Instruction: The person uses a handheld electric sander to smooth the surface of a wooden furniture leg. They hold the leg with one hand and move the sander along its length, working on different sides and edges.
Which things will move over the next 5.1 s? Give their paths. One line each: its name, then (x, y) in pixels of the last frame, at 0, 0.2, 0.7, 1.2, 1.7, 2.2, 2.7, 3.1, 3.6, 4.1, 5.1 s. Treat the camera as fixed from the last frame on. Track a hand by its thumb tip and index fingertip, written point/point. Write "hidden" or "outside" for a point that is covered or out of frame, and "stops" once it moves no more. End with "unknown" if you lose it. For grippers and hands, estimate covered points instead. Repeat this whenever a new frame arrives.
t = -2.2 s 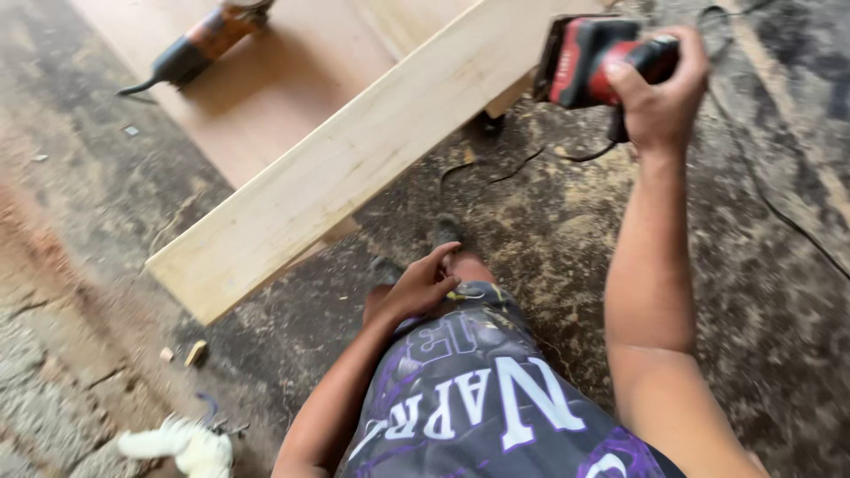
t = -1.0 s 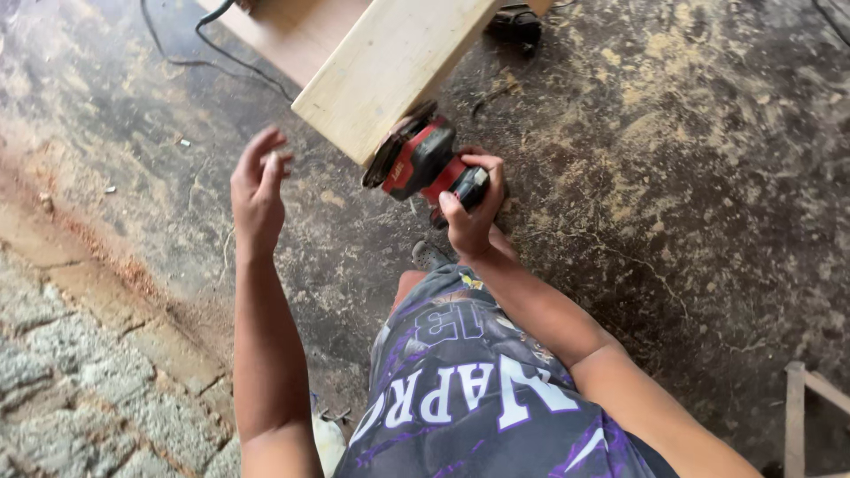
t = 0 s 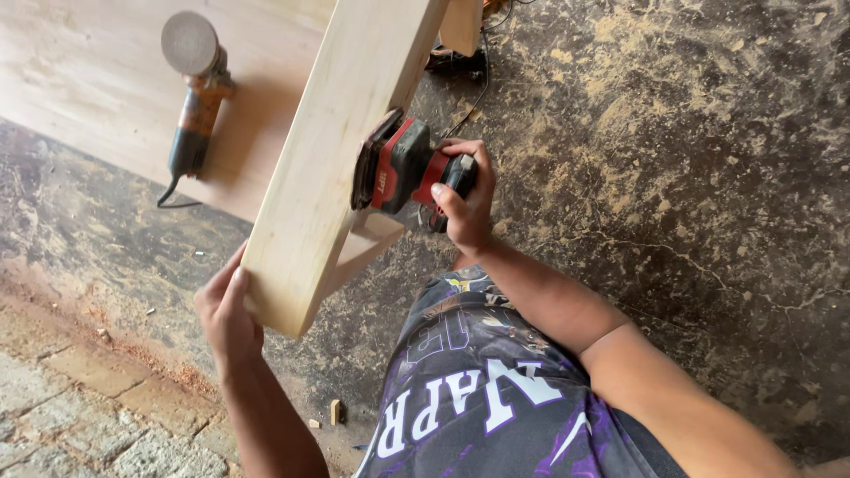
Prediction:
red and black electric sander: (409, 167) (429, 118) outside (448, 115) (340, 350) (349, 339) (341, 336) (328, 330) (394, 170) (457, 6) (415, 133)
left hand: (244, 272)/(245, 241) (240, 281)/(241, 252) (241, 296)/(243, 268) (236, 305)/(242, 276) (224, 315)/(239, 278) (232, 303)/(244, 267) (222, 300)/(239, 262) (215, 279)/(227, 244) (322, 51)/outside (339, 52)/outside (325, 47)/(313, 3)
right hand: (439, 189)/(447, 156) (462, 138)/(469, 113) outside (489, 90)/(496, 82) (365, 370)/(376, 334) (374, 356)/(381, 324) (363, 357)/(376, 322) (351, 353)/(363, 311) (420, 194)/(428, 163) (491, 16)/(500, 10) (445, 149)/(453, 126)

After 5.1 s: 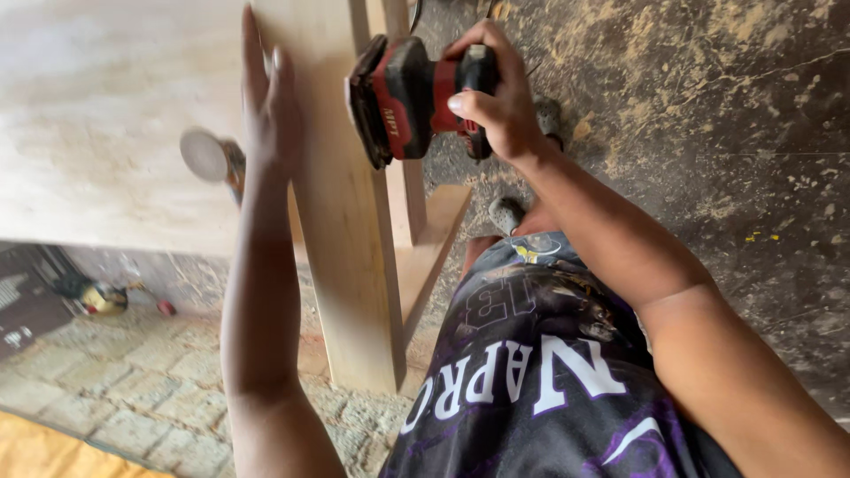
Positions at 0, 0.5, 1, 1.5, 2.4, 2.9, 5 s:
red and black electric sander: (414, 101) (433, 314) (456, 276) (450, 331) (471, 302) (475, 255) (459, 286)
left hand: (281, 54)/(245, 11) (339, 307)/(299, 267) (328, 313)/(302, 281) (306, 402)/(299, 387) outside (498, 267)/(478, 245) (503, 254)/(510, 250)
right hand: (456, 102)/(455, 63) (465, 333)/(462, 289) (479, 282)/(480, 256) (476, 346)/(475, 312) (502, 311)/(500, 291) (493, 262)/(492, 238) (493, 291)/(498, 275)

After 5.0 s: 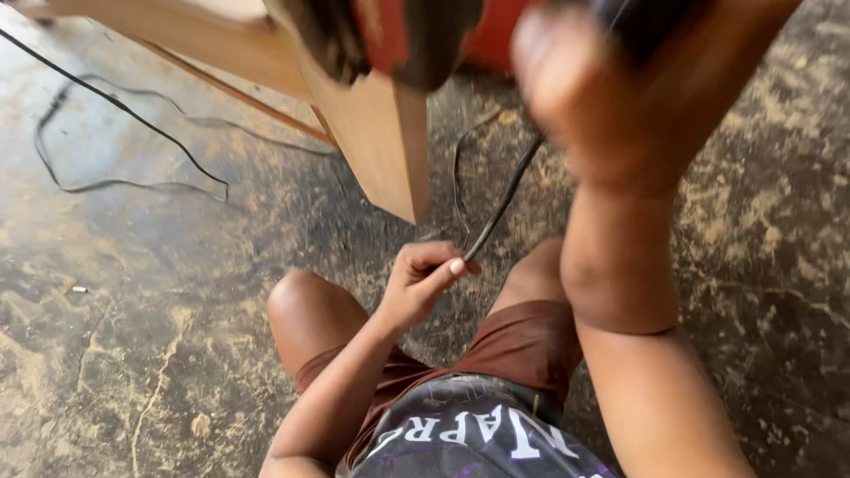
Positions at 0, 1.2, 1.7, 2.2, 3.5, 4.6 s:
red and black electric sander: (445, 33) (439, 230) (453, 221) (461, 211) (445, 225) (403, 271)
left hand: (462, 262)/(471, 273) (456, 327)/(460, 342) (454, 326)/(456, 342) (454, 325)/(457, 333) (466, 336)/(454, 342) (420, 302)/(391, 274)
right hand: (549, 82)/outside (456, 246)/(467, 219) (471, 215)/(466, 194) (484, 202)/(468, 180) (459, 232)/(468, 213) (402, 309)/(413, 278)

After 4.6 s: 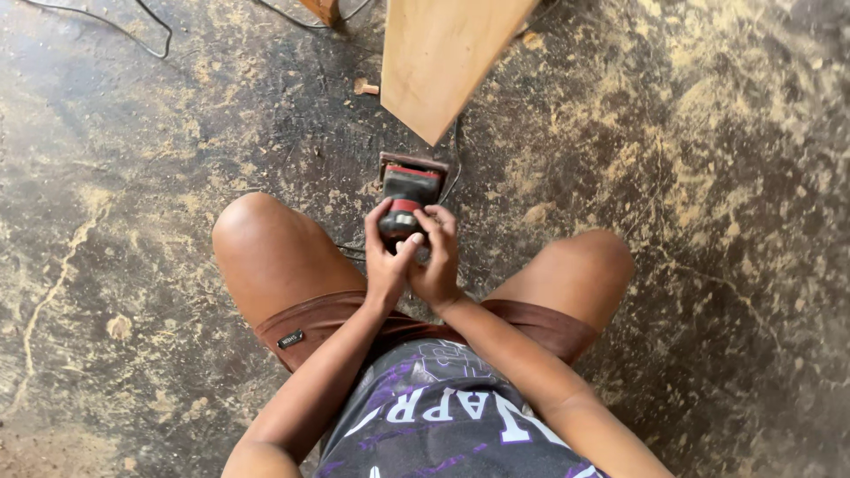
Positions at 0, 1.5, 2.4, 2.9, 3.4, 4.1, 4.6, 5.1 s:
red and black electric sander: (408, 197) (352, 83) (355, 90) (382, 133) (365, 100) (369, 84) (452, 75) (390, 123)
left hand: (422, 236)/(390, 197) (309, 74)/(305, 68) (314, 96)/(302, 84) (355, 138)/(335, 131) (336, 121)/(305, 102) (360, 132)/(314, 98) (445, 142)/(377, 97) (387, 147)/(340, 111)
right hand: (398, 241)/(420, 208) (419, 240)/(408, 212) (421, 245)/(412, 221) (431, 250)/(423, 227) (432, 251)/(426, 229) (430, 247)/(423, 226) (434, 240)/(429, 217) (431, 242)/(428, 221)

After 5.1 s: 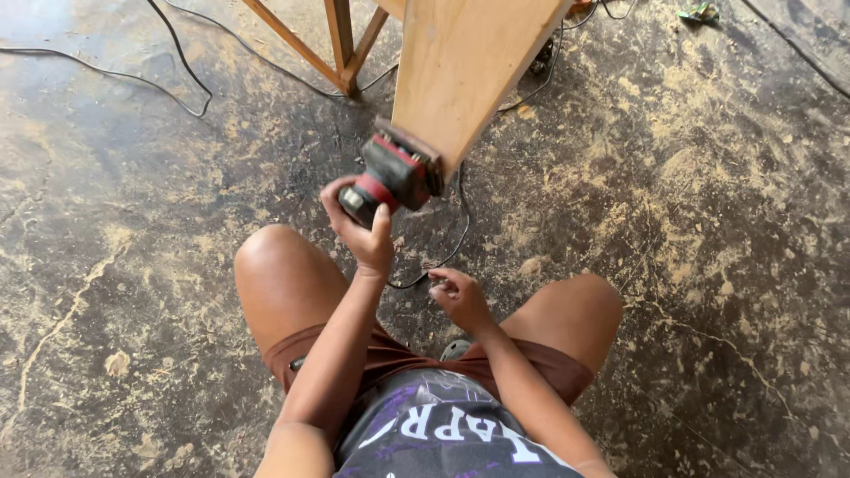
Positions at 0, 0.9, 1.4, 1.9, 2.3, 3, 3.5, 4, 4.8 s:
red and black electric sander: (390, 175) (394, 188) (410, 147) (417, 85) (379, 168) (421, 185) (469, 80) (419, 168) (455, 62)
left hand: (387, 195)/(348, 165) (387, 204)/(354, 179) (401, 193)/(359, 160) (396, 146)/(342, 106) (371, 190)/(337, 167) (412, 221)/(376, 192) (437, 154)/(378, 109) (407, 203)/(367, 173) (435, 129)/(368, 79)

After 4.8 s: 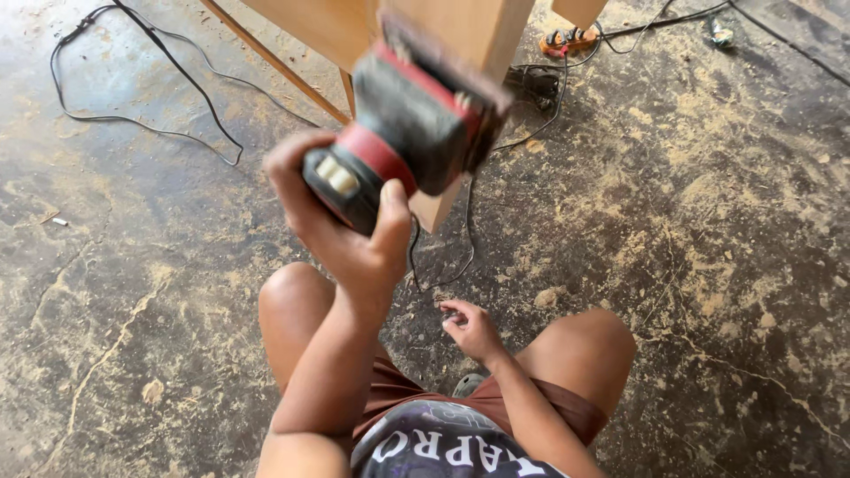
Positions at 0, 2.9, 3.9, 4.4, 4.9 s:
red and black electric sander: (405, 130) hidden outside (431, 44) hidden

